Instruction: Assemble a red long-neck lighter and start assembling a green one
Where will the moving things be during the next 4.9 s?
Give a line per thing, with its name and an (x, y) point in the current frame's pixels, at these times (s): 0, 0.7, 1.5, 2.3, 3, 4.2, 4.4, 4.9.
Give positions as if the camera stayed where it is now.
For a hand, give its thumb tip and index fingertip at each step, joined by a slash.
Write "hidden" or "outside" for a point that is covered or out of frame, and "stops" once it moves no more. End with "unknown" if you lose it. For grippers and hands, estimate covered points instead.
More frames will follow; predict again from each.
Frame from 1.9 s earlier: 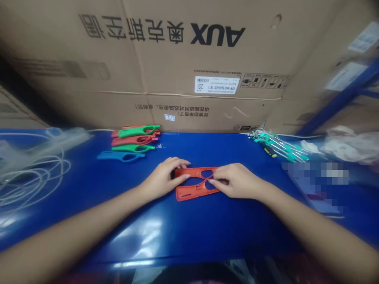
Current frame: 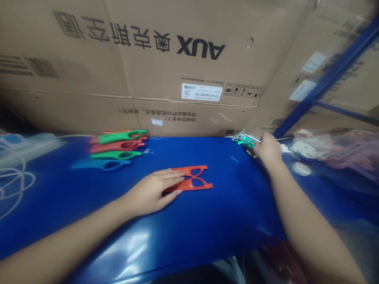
red lighter shell half: (187, 185) (182, 177) (197, 178) (197, 178) (184, 177) (182, 177) stops
red lighter shell half: (185, 171) (180, 164) hidden hidden (178, 164) (181, 164) stops
metal lighter neck tube with wires: (256, 140) (253, 139) (250, 137) (247, 136) (208, 163) (205, 170) (205, 168) (207, 177)
left hand: (180, 192)/(189, 181) (175, 184)/(183, 173) (243, 155)/(238, 141) (244, 160)/(247, 145) (180, 186)/(186, 172) (180, 185)/(181, 169) (178, 182)/(183, 167) (176, 173)/(179, 170)
right hand: (257, 143)/(257, 140) (250, 141)/(248, 136) (249, 139)/(246, 133) (246, 135)/(246, 138) (204, 165)/(204, 165) (205, 170)/(203, 173) (205, 168)/(202, 170) (203, 182)/(201, 181)

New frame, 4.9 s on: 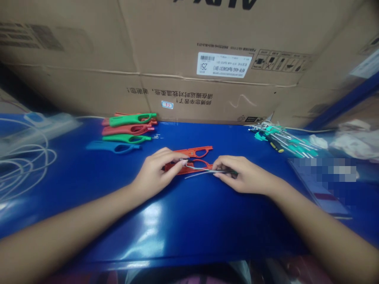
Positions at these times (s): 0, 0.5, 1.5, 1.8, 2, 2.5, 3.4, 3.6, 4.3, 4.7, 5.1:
red lighter shell half: (189, 168) (190, 167) (193, 170) (193, 171) (192, 173) (190, 176) (189, 181) stops
metal lighter neck tube with wires: (220, 170) (218, 166) (217, 170) (216, 172) (216, 174) (214, 174) (212, 178) stops
left hand: (185, 163)/(189, 160) (187, 167)/(191, 163) (187, 170)/(191, 167) (188, 170)/(192, 167) (188, 170)/(193, 169) (188, 172)/(197, 168) (190, 179)/(195, 177) (190, 177)/(193, 179) (190, 183)/(191, 177) (192, 183)/(195, 179) (190, 178)/(193, 177)
right hand: (216, 175)/(214, 174) (219, 166)/(214, 166) (220, 172)/(218, 172) (218, 171)/(218, 173) (215, 172)/(219, 175) (213, 174)/(211, 174) (208, 182)/(208, 182) stops

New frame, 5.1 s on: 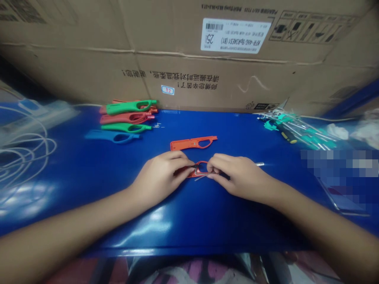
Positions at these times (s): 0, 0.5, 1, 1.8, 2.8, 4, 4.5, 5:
metal lighter neck tube with wires: (216, 172) (216, 172) (216, 172) (222, 171) (218, 172) (231, 168) stops
small teal plastic trigger: hidden hidden hidden hidden hidden hidden (270, 134) (244, 136)
left hand: (192, 170)/(195, 169) (193, 170)/(192, 171) (195, 186)/(192, 169) (195, 179)/(200, 172) (188, 179)/(203, 173) stops
right hand: (211, 175)/(212, 175) (211, 175)/(212, 175) (212, 175)/(213, 175) (211, 167)/(210, 171) (212, 176)/(214, 176) (259, 135)/(257, 130) (265, 135)/(263, 131) (242, 140)/(244, 135)

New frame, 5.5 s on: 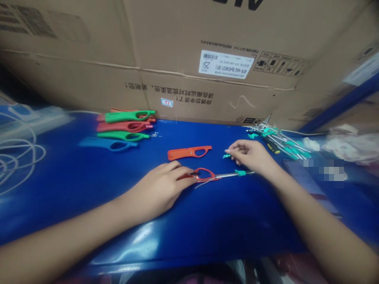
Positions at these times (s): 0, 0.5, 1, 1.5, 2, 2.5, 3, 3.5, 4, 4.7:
red lighter shell half: (195, 176) (194, 177) (193, 179) (193, 180) (190, 181) (188, 182) (189, 182) (194, 177) stops
small teal plastic trigger: (227, 155) (222, 157) (207, 171) (204, 176) (201, 176) stops
left hand: (185, 185)/(200, 181) (186, 183)/(197, 176) (187, 183)/(198, 176) (189, 185)/(199, 179) (190, 185)/(199, 179) (188, 186)/(197, 178) (188, 185)/(202, 171) (185, 188)/(202, 179) (183, 186)/(200, 177) (185, 183)/(197, 179)
right hand: (225, 151)/(229, 153) (228, 160)/(227, 159) (217, 172)/(215, 174) (212, 176)/(212, 178) (209, 179)/(209, 181) (210, 180)/(208, 182) (211, 181)/(208, 182) (212, 179)/(206, 182) (209, 186)/(203, 187) (243, 142)/(243, 137)

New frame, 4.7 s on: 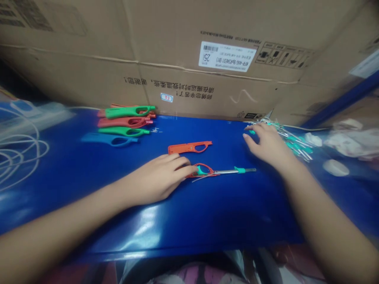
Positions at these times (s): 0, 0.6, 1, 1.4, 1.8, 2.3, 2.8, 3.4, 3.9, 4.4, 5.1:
clear lighter fuel tank with white valve: hidden hidden hidden hidden hidden (216, 147) (184, 159) (185, 163) (182, 164) (182, 164) (185, 171)
left hand: (185, 178)/(197, 173) (187, 180)/(196, 179) (187, 178)/(194, 177) (187, 180)/(194, 178) (186, 180)/(194, 178) (196, 173)/(201, 161) (192, 165)/(197, 164) (192, 169)/(196, 159) (193, 167)/(194, 164) (190, 165)/(193, 163) (192, 169)/(197, 176)
right hand: (244, 137)/(244, 132) (288, 132)/(289, 133) (281, 139)/(279, 139) (273, 137)/(277, 138) (272, 133)/(277, 129) (208, 153)/(210, 154) (199, 185)/(194, 181) (201, 180)/(200, 181) (202, 174)/(201, 175) (203, 173)/(200, 174) (199, 172)/(198, 174)

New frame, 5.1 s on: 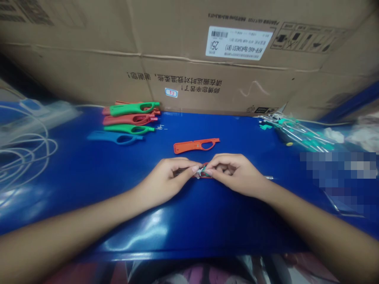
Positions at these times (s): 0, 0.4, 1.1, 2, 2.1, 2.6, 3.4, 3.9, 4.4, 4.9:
left hand: (200, 169)/(204, 176) (200, 170)/(205, 175) (201, 171)/(208, 174) (203, 171)/(209, 175) (203, 170)/(209, 173) (204, 170)/(210, 173) (203, 170)/(209, 174) (204, 171)/(210, 172) (204, 173)/(210, 171) (195, 176)/(203, 168)
right hand: (206, 171)/(206, 174) (207, 172)/(206, 175) (206, 172)/(204, 175) (204, 172)/(204, 175) (206, 170)/(205, 173) (206, 170)/(205, 174) (205, 170)/(205, 174) (206, 171)/(205, 174) (205, 169)/(205, 175) (214, 161)/(209, 164)

